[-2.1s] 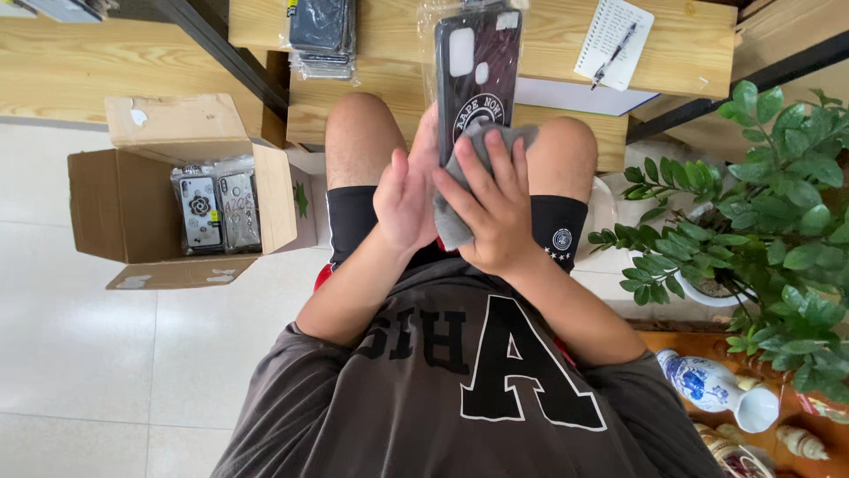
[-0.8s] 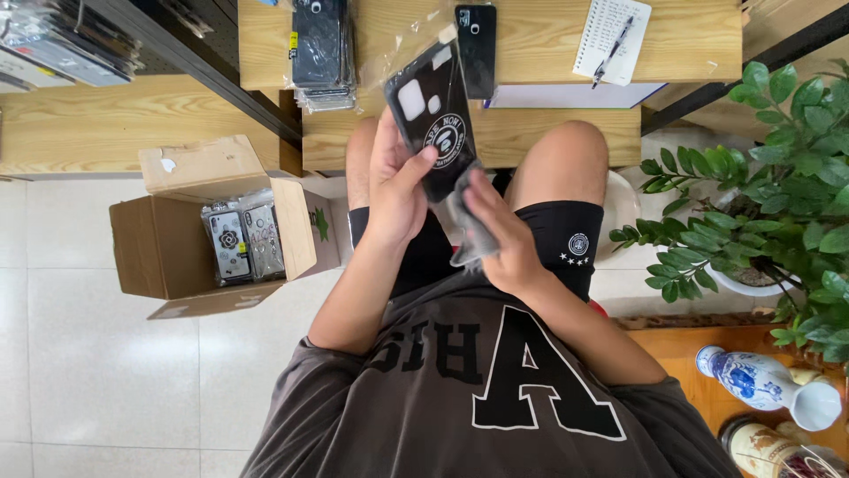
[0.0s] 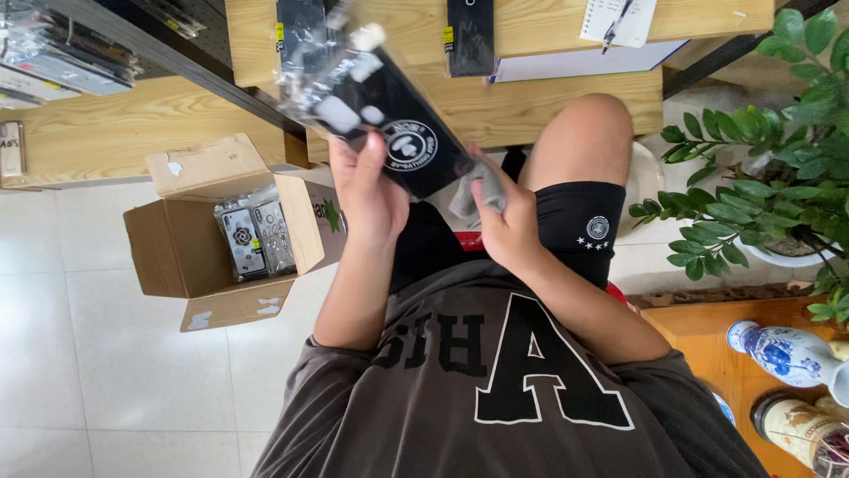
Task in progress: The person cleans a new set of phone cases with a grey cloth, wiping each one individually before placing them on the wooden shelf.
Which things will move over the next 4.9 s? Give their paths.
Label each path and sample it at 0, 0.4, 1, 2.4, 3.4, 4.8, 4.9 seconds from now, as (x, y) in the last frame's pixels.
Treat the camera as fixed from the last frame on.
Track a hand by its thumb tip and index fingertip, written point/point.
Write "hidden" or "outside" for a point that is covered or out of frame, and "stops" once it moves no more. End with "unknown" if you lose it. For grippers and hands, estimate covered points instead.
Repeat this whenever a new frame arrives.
grey cleaning cloth: (478, 190) (538, 122) (527, 152) (444, 207) (502, 156) (503, 107) (524, 108)
bagged black phone case with white ape logo: (395, 126) (429, 146) (428, 141) (413, 138) (447, 191) (461, 188) (434, 179)
left hand: (374, 140)/(358, 109) (443, 171)/(424, 148) (443, 167)/(428, 135) (401, 152)/(387, 81) (450, 210)/(437, 157) (427, 181)/(472, 166) (392, 169)/(461, 132)
right hand: (482, 185)/(479, 154) (553, 96)/(552, 77) (515, 143)/(524, 98) (450, 249)/(432, 228) (520, 151)/(503, 171) (512, 119)/(493, 82) (561, 105)/(538, 97)

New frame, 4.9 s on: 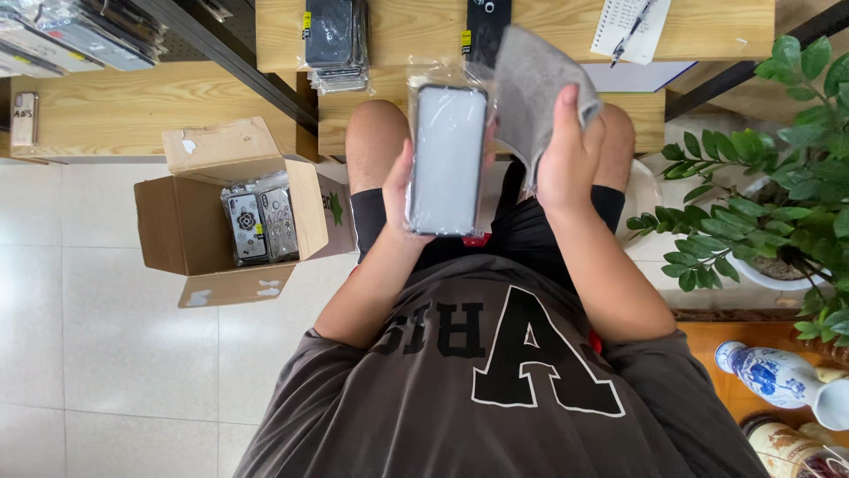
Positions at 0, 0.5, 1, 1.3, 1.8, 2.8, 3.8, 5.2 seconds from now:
grey cleaning cloth: (537, 96) (459, 180) (514, 119) (449, 201) (476, 142) (508, 174) (510, 190) (487, 180)
bagged black phone case with white ape logo: (446, 159) (432, 120) (429, 134) (412, 109) (466, 149) (442, 150) (389, 145) (488, 3)
left hand: (407, 144)/(475, 117) (401, 114)/(457, 85) (421, 142)/(434, 89) (401, 113)/(432, 89) (438, 167)/(449, 123) (426, 173)/(408, 98) (336, 128)/(431, 75) (494, 23)/outside
right hand: (573, 92)/(550, 88) (455, 216)/(447, 179) (542, 126)/(528, 93) (445, 250)/(429, 216) (448, 214)/(438, 155) (516, 146)/(506, 169) (552, 169)/(536, 160) (503, 161)/(487, 163)

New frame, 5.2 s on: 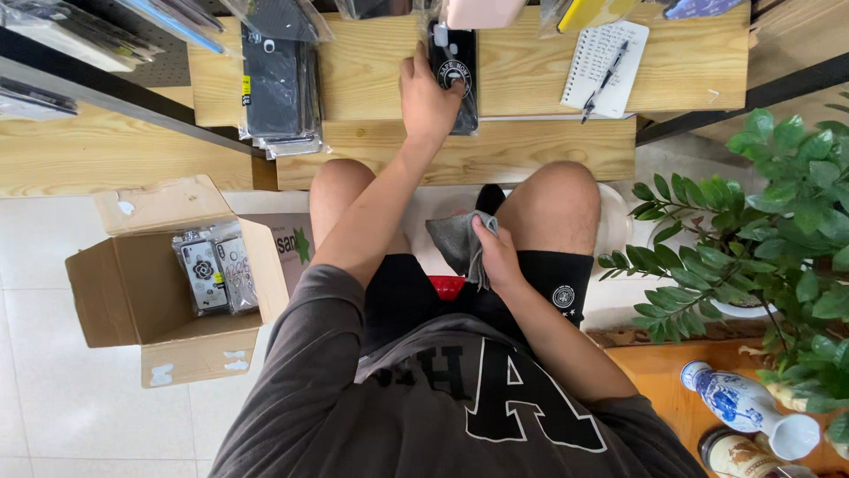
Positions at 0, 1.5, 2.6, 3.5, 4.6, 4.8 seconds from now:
grey cleaning cloth: (460, 242) (465, 243) (470, 241) (457, 231) (488, 212) (492, 213)
bagged black phone case with yellow sticker: (275, 82) (293, 110) (505, 125) (461, 227) (450, 237) (457, 230)
left hand: (463, 81)/(418, 34) (289, 179)/(274, 173) (454, 274)/(430, 236) (452, 290)/(450, 256) (399, 327)/(425, 244) (411, 349)/(416, 235)
right hand: (477, 225)/(460, 222) (484, 222)/(477, 224) (494, 219)/(479, 219) (447, 297)/(437, 235) (450, 281)/(441, 232) (491, 231)/(493, 206)

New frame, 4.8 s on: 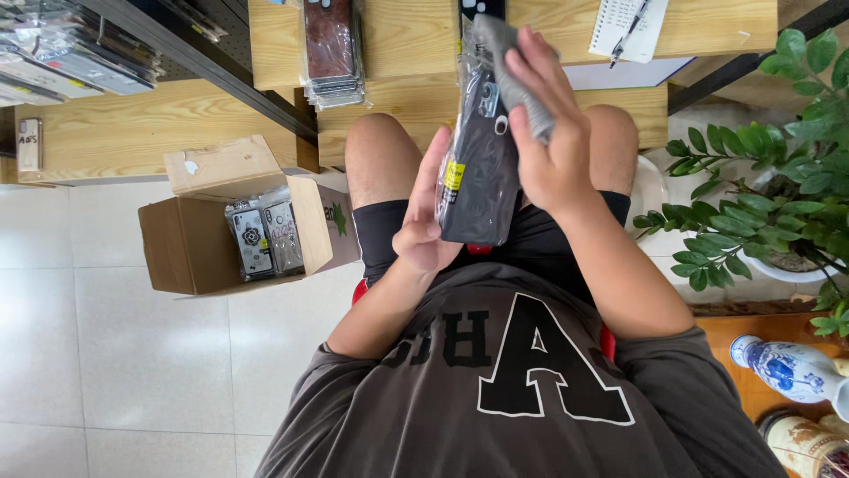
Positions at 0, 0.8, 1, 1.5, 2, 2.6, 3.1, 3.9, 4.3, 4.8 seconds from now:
grey cleaning cloth: (515, 80) (531, 173) (541, 105) (526, 147) (485, 195) (540, 169) (463, 173) (536, 122) (511, 151) (520, 168)
bagged black phone case with yellow sticker: (483, 162) (489, 139) (497, 180) (413, 109) (443, 112) (464, 161) (466, 167) (470, 178) (473, 192) (470, 166)
left hand: (441, 235)/(444, 139) (479, 212)/(472, 138) (489, 243)/(502, 196) (393, 140)/(393, 100) (444, 143)/(433, 115) (474, 164)/(465, 110) (477, 179)/(478, 129) (480, 185)/(487, 134) (483, 201)/(491, 151) (458, 155)/(414, 115)
right hand: (515, 107)/(515, 62) (523, 194)/(536, 141) (543, 149)/(555, 94) (547, 157)/(544, 100) (494, 165)/(485, 153) (551, 190)/(554, 144) (425, 248)/(401, 202) (541, 184)/(529, 124) (516, 149)/(484, 122) (549, 164)/(511, 131)

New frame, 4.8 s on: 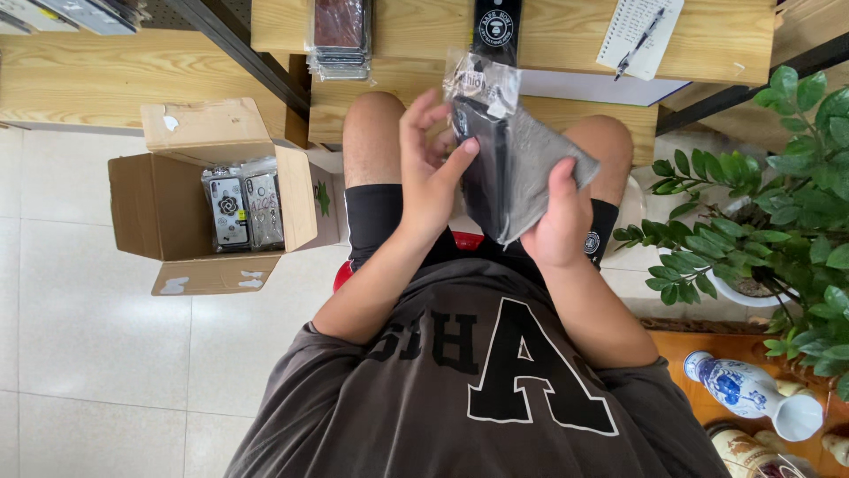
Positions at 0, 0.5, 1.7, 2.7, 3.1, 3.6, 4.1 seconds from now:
grey cleaning cloth: (537, 170) (466, 182) (503, 173) (481, 172) (541, 140) (516, 153) (510, 204)
bagged black phone case with yellow sticker: (486, 162) (458, 131) (473, 140) (490, 149) (478, 202) (470, 201) (447, 163)
left hand: (474, 149)/(434, 102) (399, 107)/(480, 102) (428, 128)/(495, 112) (421, 155)/(492, 140) (472, 218)/(471, 150) (466, 226)/(492, 199) (438, 168)/(429, 105)
right hand: (570, 169)/(531, 132) (429, 253)/(421, 204) (482, 216)/(500, 165) (437, 237)/(427, 189) (564, 143)/(552, 93) (488, 200)/(469, 143) (520, 180)/(503, 184)

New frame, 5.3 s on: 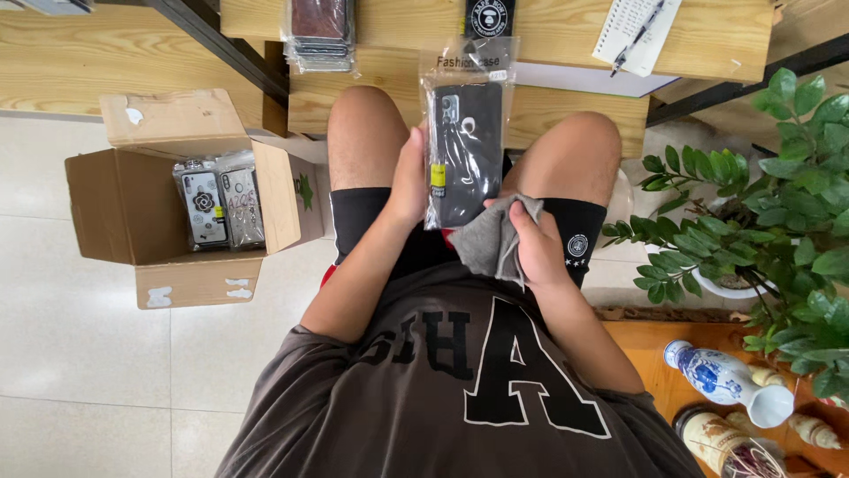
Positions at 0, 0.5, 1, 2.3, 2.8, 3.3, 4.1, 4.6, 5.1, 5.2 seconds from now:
grey cleaning cloth: (494, 239) (482, 199) (480, 200) (481, 191) (488, 187) (497, 191) (634, 112) (493, 159) (475, 176) (465, 191)
bagged black phone case with yellow sticker: (466, 154) (494, 12) (502, 3) (497, 15) stops
bagged brown leather phone case: (318, 16) (318, 16) (318, 16) (317, 4) (460, 49) (566, 46) (525, 180) (506, 118) (471, 119) (464, 94)
left hand: (418, 133)/(460, 118) (487, 31)/outside (485, 31)/outside (301, 47)/(285, 69) (448, 155)/(426, 98) (527, 172)/(511, 118) (532, 253)/(544, 175) (421, 186)/(479, 122) (400, 168)/(440, 91) (427, 150)/(424, 69)
right hand: (516, 208)/(493, 209) (506, 172)/(484, 172) (498, 173)/(477, 176) (507, 169)/(496, 168) (508, 162)/(497, 170) (520, 163)/(505, 169) (553, 190)/(580, 133) (447, 256)/(457, 190) (436, 250)/(439, 204) (431, 255)/(432, 214)

